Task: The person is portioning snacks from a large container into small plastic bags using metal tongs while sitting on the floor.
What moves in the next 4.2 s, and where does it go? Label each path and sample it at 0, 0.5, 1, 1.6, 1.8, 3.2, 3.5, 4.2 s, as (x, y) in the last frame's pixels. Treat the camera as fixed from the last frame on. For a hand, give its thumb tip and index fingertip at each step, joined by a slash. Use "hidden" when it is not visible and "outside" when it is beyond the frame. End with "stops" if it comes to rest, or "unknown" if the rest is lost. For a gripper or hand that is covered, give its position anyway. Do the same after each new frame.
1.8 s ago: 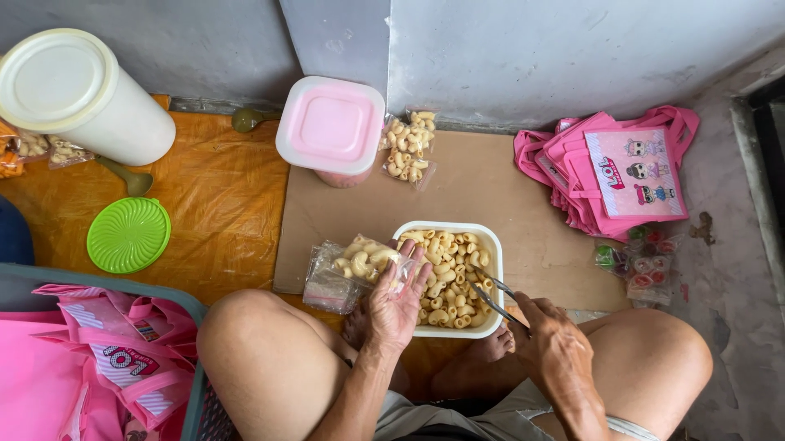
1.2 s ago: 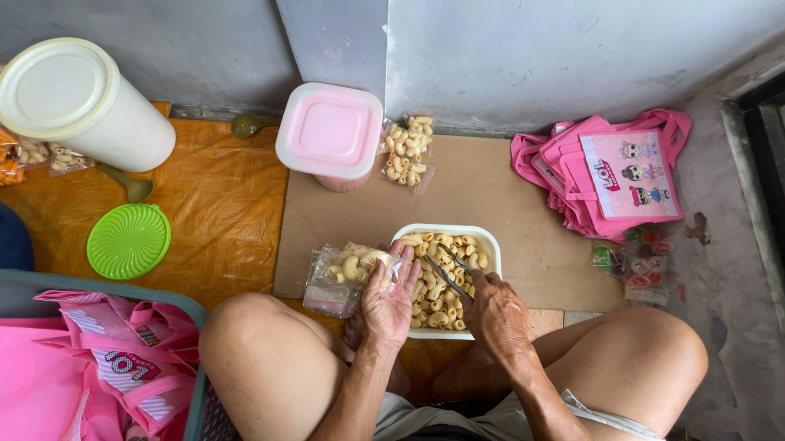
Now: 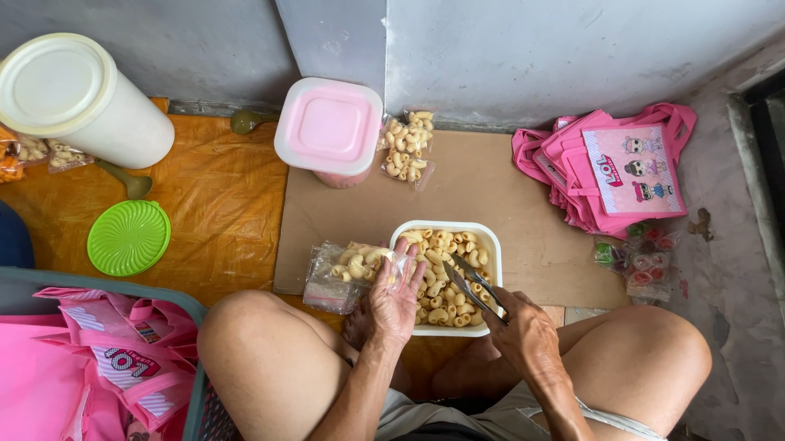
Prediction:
metal tongs: (478, 289) (470, 272) (472, 271) (472, 298) (461, 307) (489, 290) (467, 271) (476, 280)
small clear bag filled with macaroni snacks: (367, 262) (365, 265) (365, 264) (352, 263) (351, 263) (371, 256) (369, 260) (367, 265)
left hand: (384, 259)/(401, 242) (382, 260)/(384, 241) (381, 260)/(386, 242) (366, 256)/(384, 240) (363, 255)/(382, 240) (386, 261)/(396, 236) (380, 260)/(386, 241) (387, 262)/(401, 241)
right hand: (486, 313)/(490, 292) (471, 295)/(477, 277) (478, 285)/(478, 261) (481, 321)/(484, 293) (473, 332)/(475, 305) (497, 312)/(502, 291) (475, 294)/(479, 274) (486, 303)/(494, 283)

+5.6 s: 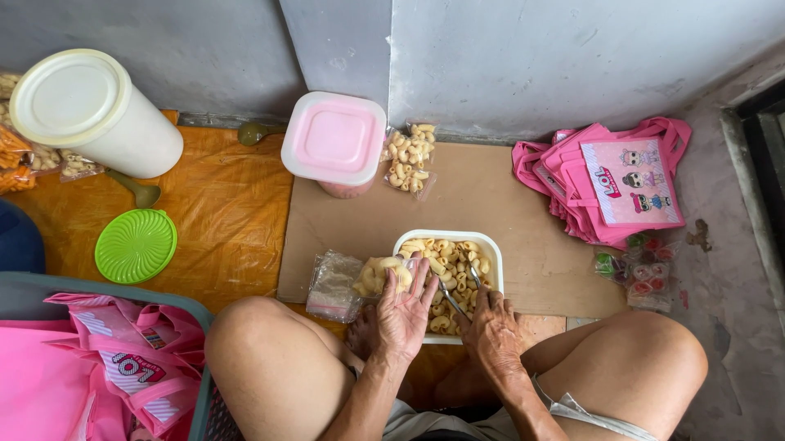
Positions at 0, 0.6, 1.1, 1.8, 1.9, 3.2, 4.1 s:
metal tongs: (465, 295) (479, 328) stops
small clear bag filled with macaroni snacks: (383, 276) (405, 292) (433, 273) (433, 318) (431, 313) (450, 306) (453, 305)
left hand: (388, 273)/(408, 256) (419, 294)/(438, 273) (406, 286)/(405, 272) (440, 277)/(441, 272) (430, 265)/(430, 268) (450, 283)/(431, 254) (456, 287)/(438, 258)
right hand: (455, 315)/(485, 285) (446, 305)/(446, 297) (469, 282)/(466, 272) (456, 283)/(443, 274) (455, 285)/(455, 259) (468, 275)/(473, 267) (458, 285)/(467, 268)

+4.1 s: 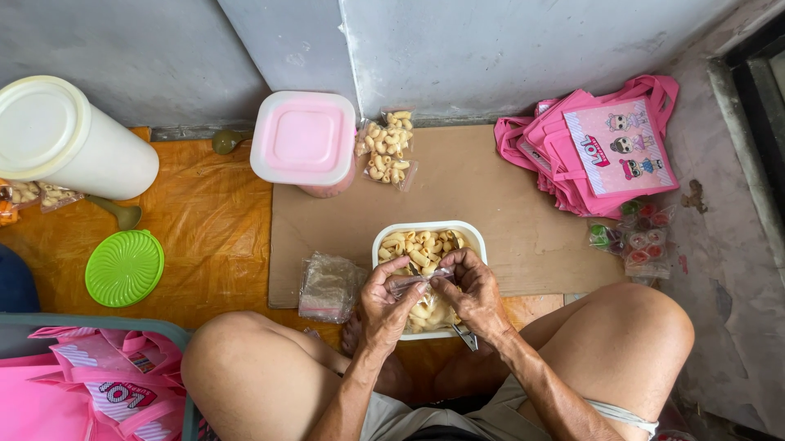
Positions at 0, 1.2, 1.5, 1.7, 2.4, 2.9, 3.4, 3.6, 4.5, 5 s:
small clear bag filled with macaroni snacks: (427, 304) (427, 305) (428, 303) (428, 304) (429, 304) (437, 294) (439, 291) (440, 291) (437, 311) (432, 304)
left hand: (428, 285)/(409, 256) (426, 285)/(410, 256) (425, 283)/(409, 256) (426, 283)/(409, 258) (429, 285)/(411, 259) (419, 282)/(403, 258) (414, 280)/(401, 258) (414, 280)/(403, 262) (429, 287)/(414, 256) (410, 276)/(398, 261)
right hand: (430, 283)/(438, 264) (428, 290)/(442, 264) (435, 283)/(448, 260) (436, 281)/(445, 264) (437, 282)/(446, 267) (451, 269)/(464, 256) (457, 268)/(470, 255) (458, 270)/(467, 256) (444, 286)/(442, 287) (443, 277)/(445, 278)

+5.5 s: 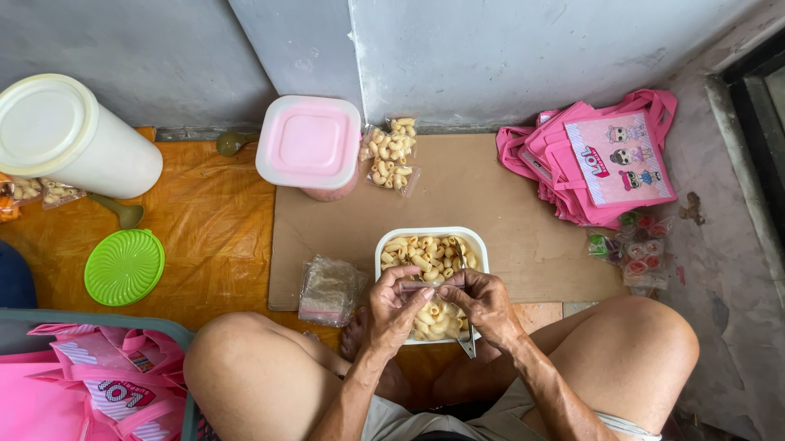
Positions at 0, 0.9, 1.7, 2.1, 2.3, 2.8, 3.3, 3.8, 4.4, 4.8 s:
metal tongs: (467, 328) (467, 328) (436, 287) (439, 278) (438, 276) (439, 274) (432, 276) (454, 282) (445, 316) (456, 300)
small clear bag filled with macaroni snacks: (434, 314) (429, 314) (367, 186) stops
small clear zip bag: hidden hidden hidden (330, 283) (331, 284) (334, 281) (330, 274) (275, 239) (351, 253) (360, 240)
left hand: (432, 288)/(418, 265) (340, 261)/(354, 256) (164, 294)/(166, 271) (307, 285)/(301, 277) (315, 278)/(297, 271) (310, 275)/(311, 271) (325, 292)/(327, 285) (267, 237)/(243, 217) (358, 238)/(351, 226) (391, 272)/(383, 248)
right hand: (437, 289)/(440, 291) (432, 291)/(432, 306) (428, 314)/(438, 291) (435, 329)/(445, 299) (435, 330)/(446, 299) (440, 330)/(448, 297) (438, 326)/(446, 288) (477, 314)/(480, 268) (449, 334)/(432, 299) (459, 321)/(442, 287)

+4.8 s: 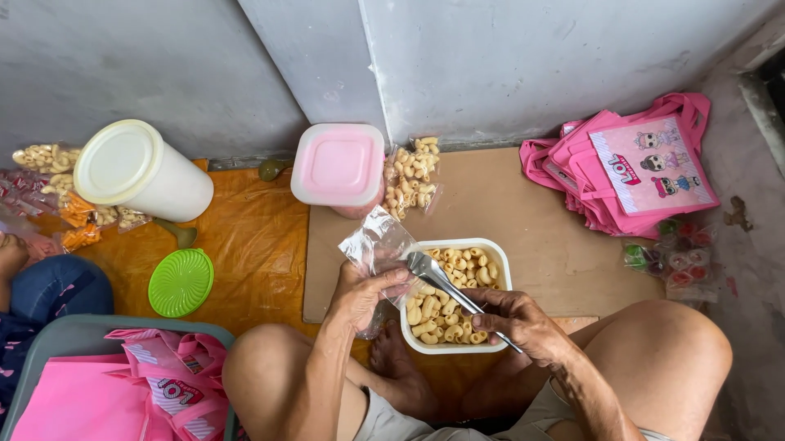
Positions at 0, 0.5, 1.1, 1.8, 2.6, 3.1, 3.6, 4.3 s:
metal tongs: (460, 298) (462, 287) (453, 281) (450, 298) (464, 292) (445, 296) (470, 295) (475, 296)
small clear zip bag: (379, 249) (378, 240) (423, 258) (376, 257) (364, 253) (376, 262) stops
left hand: (407, 277)/(400, 256) (397, 249)/(392, 246) (450, 285)/(437, 274) (394, 248)/(394, 249) (375, 240)/(372, 244) (385, 246)/(398, 258) (366, 243)/(376, 241) (370, 246)/(381, 244)
right hand: (472, 323)/(457, 292) (474, 318)/(467, 287) (455, 314)/(472, 277) (461, 324)/(458, 285) (489, 316)/(477, 292) (465, 326)/(461, 285) (486, 315)/(485, 297) (491, 317)/(490, 302)

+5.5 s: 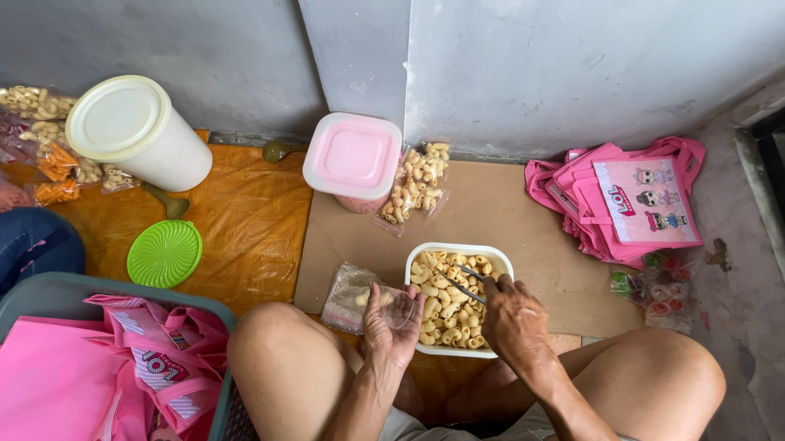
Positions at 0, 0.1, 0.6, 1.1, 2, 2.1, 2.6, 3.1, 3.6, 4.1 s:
metal tongs: (471, 282) (463, 280) (485, 324) (458, 328) (453, 290) (455, 293) (471, 326) (466, 318) (472, 315) (463, 310)
small clear zip bag: (383, 303) (386, 303) (392, 304) (401, 304) (377, 298) (377, 297) (393, 298) (368, 292) (372, 292) (375, 293)
left hand: (372, 282)/(394, 294) (375, 283)/(400, 294) (376, 282)/(406, 286) (395, 286)/(417, 286) (376, 283)/(387, 282) (377, 281)/(388, 282) (393, 283)/(408, 280) (366, 278)/(382, 273) (373, 279)/(388, 276) (377, 279)/(391, 278)
right hand: (504, 297)/(488, 278) (480, 292)/(479, 272) (516, 347)/(501, 312) (495, 356)/(477, 323) (469, 316)/(469, 287) (470, 319)/(472, 291) (497, 357)/(485, 320) (490, 346)/(482, 306) (502, 333)/(485, 314) (495, 317)/(483, 303)

